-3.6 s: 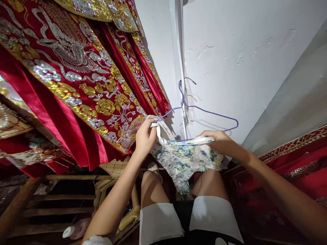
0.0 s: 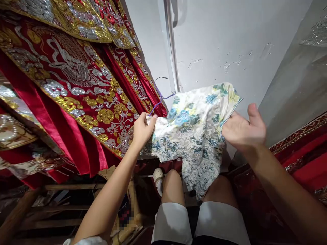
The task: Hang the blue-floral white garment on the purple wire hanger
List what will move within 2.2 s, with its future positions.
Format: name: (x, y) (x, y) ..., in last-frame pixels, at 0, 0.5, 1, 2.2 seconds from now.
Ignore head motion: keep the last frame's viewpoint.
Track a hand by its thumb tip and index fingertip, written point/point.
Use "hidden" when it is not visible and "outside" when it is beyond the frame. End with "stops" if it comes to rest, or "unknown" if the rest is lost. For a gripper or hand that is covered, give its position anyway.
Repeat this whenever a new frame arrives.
blue-floral white garment: (194, 133) (156, 197) (177, 144) (173, 153)
purple wire hanger: (166, 102) (142, 164) (195, 111) (182, 120)
left hand: (155, 117)/(152, 122) (165, 119)/(173, 130) (150, 140)/(160, 140) (149, 173)/(143, 172)
right hand: (251, 107)/(211, 110) (185, 159)/(180, 134) (214, 133)/(217, 115) (188, 173)/(191, 184)

